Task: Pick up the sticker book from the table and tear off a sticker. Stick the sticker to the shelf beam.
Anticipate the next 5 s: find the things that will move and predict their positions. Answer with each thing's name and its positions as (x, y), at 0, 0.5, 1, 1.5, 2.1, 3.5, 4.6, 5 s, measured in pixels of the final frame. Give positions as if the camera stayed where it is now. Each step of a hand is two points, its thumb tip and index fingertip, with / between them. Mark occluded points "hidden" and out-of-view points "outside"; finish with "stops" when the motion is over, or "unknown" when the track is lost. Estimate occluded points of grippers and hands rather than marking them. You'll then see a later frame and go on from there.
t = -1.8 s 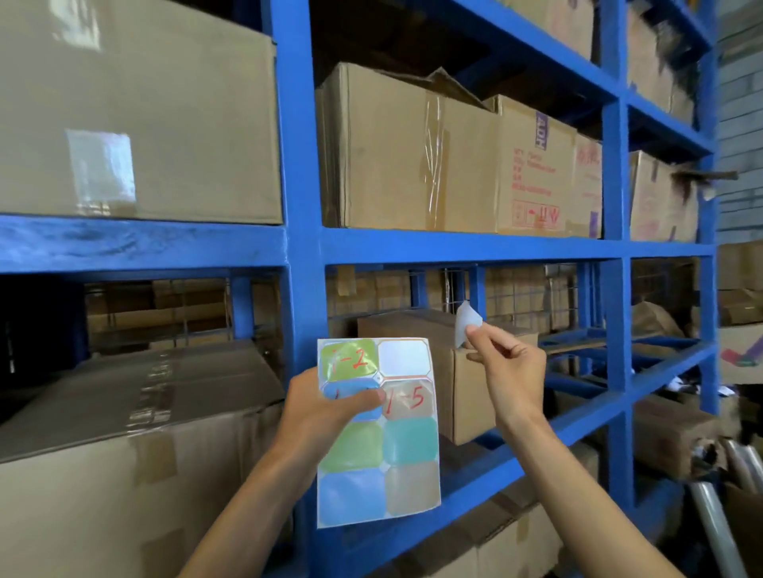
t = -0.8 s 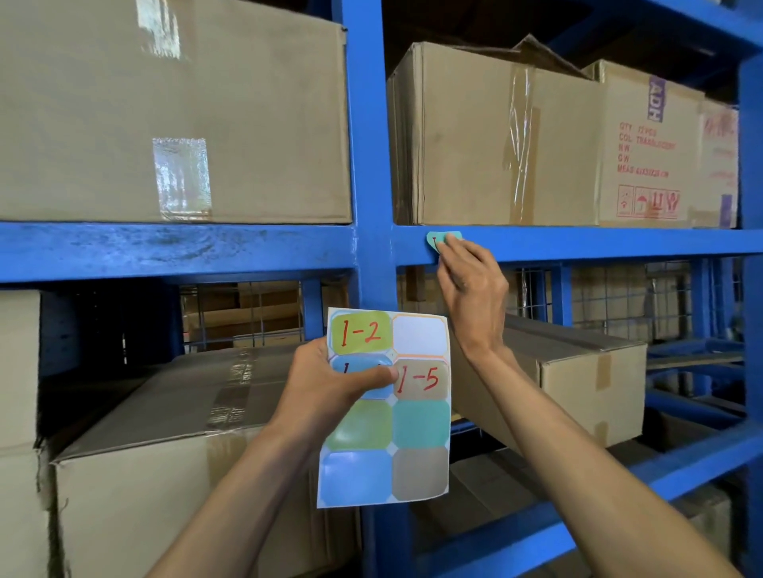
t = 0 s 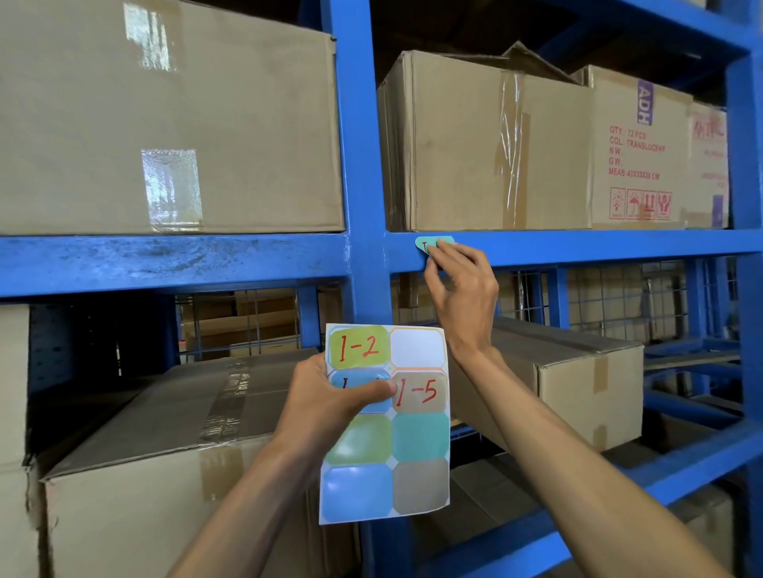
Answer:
colorful sticker sheet: (387, 423) (388, 423) (388, 429) (376, 450) (304, 479) outside outside outside
brown sticker marked 1-5: (420, 392) (419, 391) (420, 397) (410, 414) (336, 432) (415, 558) outside outside
green sticker marked 1-2: (359, 346) (359, 346) (358, 351) (343, 370) (259, 397) (336, 501) outside outside
blue sticker marked 1-4: (359, 387) (359, 388) (358, 394) (344, 415) (268, 446) (339, 555) outside outside
left hand: (391, 387)/(380, 364) (391, 387)/(378, 366) (392, 393)/(377, 370) (381, 410)/(365, 388) (308, 440)/(300, 416) (370, 547)/(360, 525) outside outside
right hand: (430, 264)/(435, 245) (431, 276)/(429, 254) (448, 321)/(424, 250) (438, 319)/(438, 242) (344, 389)/(337, 367) (423, 549)/(421, 539) outside outside

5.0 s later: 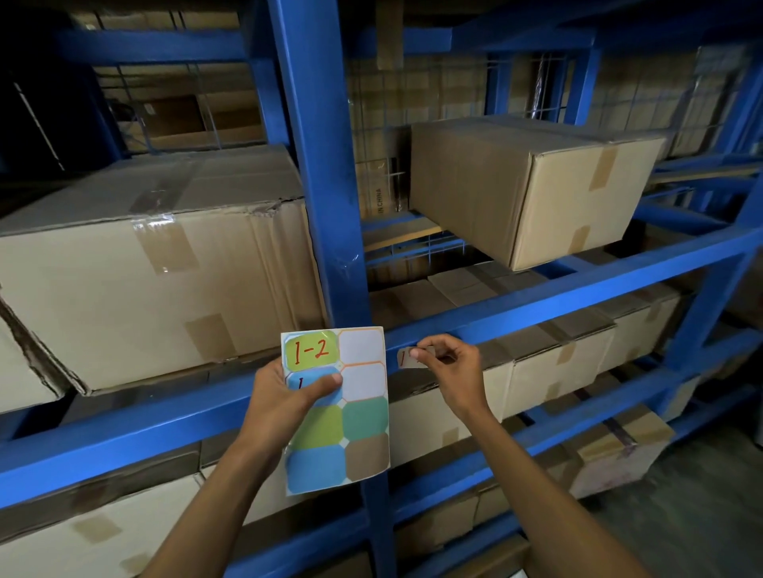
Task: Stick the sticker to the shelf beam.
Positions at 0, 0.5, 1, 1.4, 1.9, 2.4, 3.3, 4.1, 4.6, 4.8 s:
colorful sticker sheet: (336, 409) (335, 408) (335, 408) (337, 409) (324, 415) (314, 424) (284, 443) (115, 490) (27, 504) outside
brown sticker marked 1-5: (414, 356) (414, 356) (415, 355) (416, 353) (416, 353) (415, 352) hidden (387, 361) stops
green sticker marked 1-2: (311, 350) (310, 348) (309, 347) (312, 346) (298, 353) (288, 360) (253, 377) (84, 430) outside outside
blue sticker marked 1-4: (314, 385) (312, 383) (311, 382) (313, 382) (299, 389) (289, 397) (255, 418) (97, 471) (5, 477) outside
left hand: (337, 377)/(325, 365) (335, 375)/(324, 363) (337, 376)/(324, 362) (340, 376)/(328, 363) (328, 383)/(315, 370) (316, 389)/(303, 375) (274, 404)/(278, 393) (98, 447)/(120, 427) (3, 452)/(28, 439) outside
right hand: (413, 354)/(417, 347) (411, 352)/(416, 347) (409, 347)/(437, 333) (426, 338)/(434, 345) (429, 353)/(439, 346) (396, 365)/(427, 346) (369, 352)/(378, 351) (97, 430)/(104, 414) outside outside

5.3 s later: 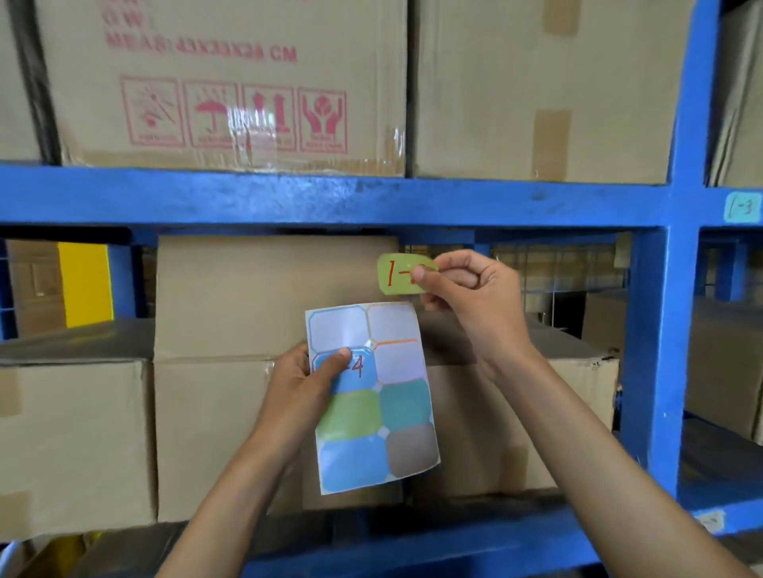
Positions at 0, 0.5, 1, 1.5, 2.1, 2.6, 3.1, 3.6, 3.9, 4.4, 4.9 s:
colorful sticker sheet: (372, 396) (367, 350) (372, 358) (372, 368) (370, 373) (360, 380) (352, 391) (361, 405) (363, 420) (388, 438) (386, 479)
green sticker marked 1-2: (405, 274) (395, 202) (399, 202) stops
blue sticker marked 1-4: (346, 371) (340, 322) (344, 331) (345, 339) (341, 344) (331, 351) (324, 361) (330, 376) (336, 399) (380, 426) (373, 461)
left hand: (345, 352)/(356, 349) (341, 294)/(355, 305) (344, 302)/(358, 314) (345, 311)/(361, 323) (340, 314)/(357, 325) (331, 324)/(348, 333) (323, 332)/(340, 341) (329, 345)/(351, 357) (318, 355)/(357, 373) (351, 387)/(388, 393) (356, 410)/(387, 423)
right hand: (411, 274)/(428, 273) (405, 193)/(423, 203) (408, 195)/(422, 205) (405, 187)/(428, 203) (431, 197)/(457, 203) (376, 177)/(432, 186) (359, 199)/(434, 187) (390, 235)/(417, 244) (374, 386)/(384, 357) (382, 429)/(398, 400) (392, 447)/(404, 450)

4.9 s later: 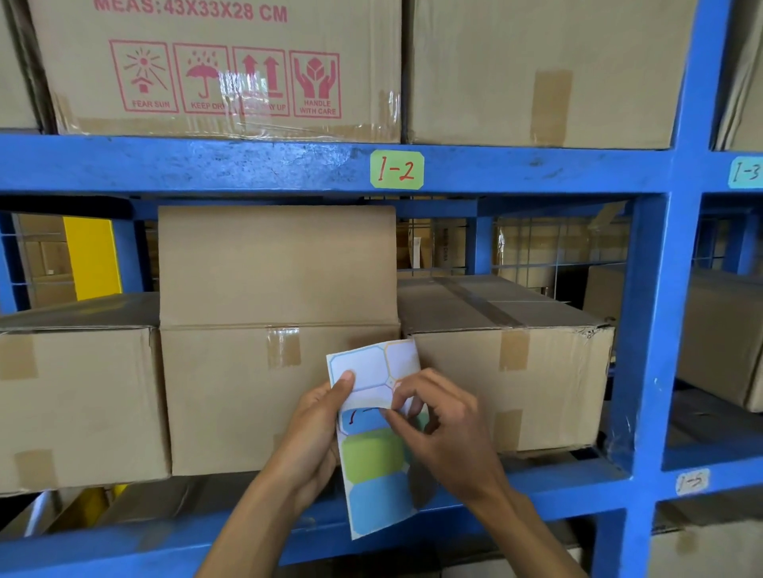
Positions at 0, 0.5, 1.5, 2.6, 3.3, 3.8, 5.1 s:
colorful sticker sheet: (381, 436) (371, 475) (355, 521) outside outside outside outside
blue sticker marked 1-4: (368, 418) (374, 443) (419, 459) (405, 535) (408, 528) (412, 530) (404, 531)
left hand: (354, 373)/(383, 386) (354, 406)/(374, 418) (331, 457)/(345, 465) outside/(317, 561) (324, 571)/(323, 547) (320, 568)/(319, 541) (308, 575)/(309, 551)
right hand: (387, 407)/(398, 409) (387, 443)/(398, 441) (433, 462)/(434, 449) (411, 525)/(415, 523) (409, 518)/(417, 520) (409, 515)/(440, 517) (390, 521)/(434, 546)

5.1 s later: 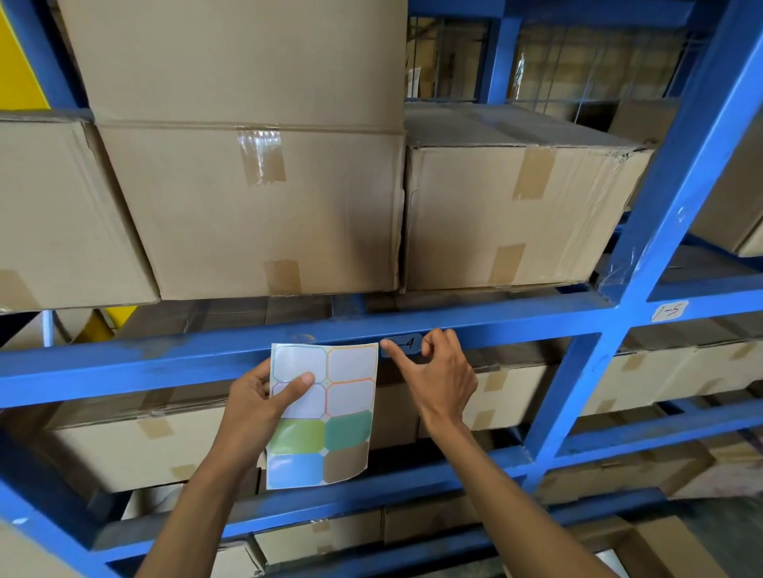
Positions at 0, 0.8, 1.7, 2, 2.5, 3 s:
colorful sticker sheet: (322, 416) (489, 469) hidden hidden hidden hidden
blue sticker marked 1-4: (402, 344) (416, 356) hidden hidden hidden hidden
left hand: (311, 378)/(310, 360) (474, 419)/(471, 398) outside unknown
right hand: (387, 339)/(427, 358) (538, 456)/(532, 462) unknown

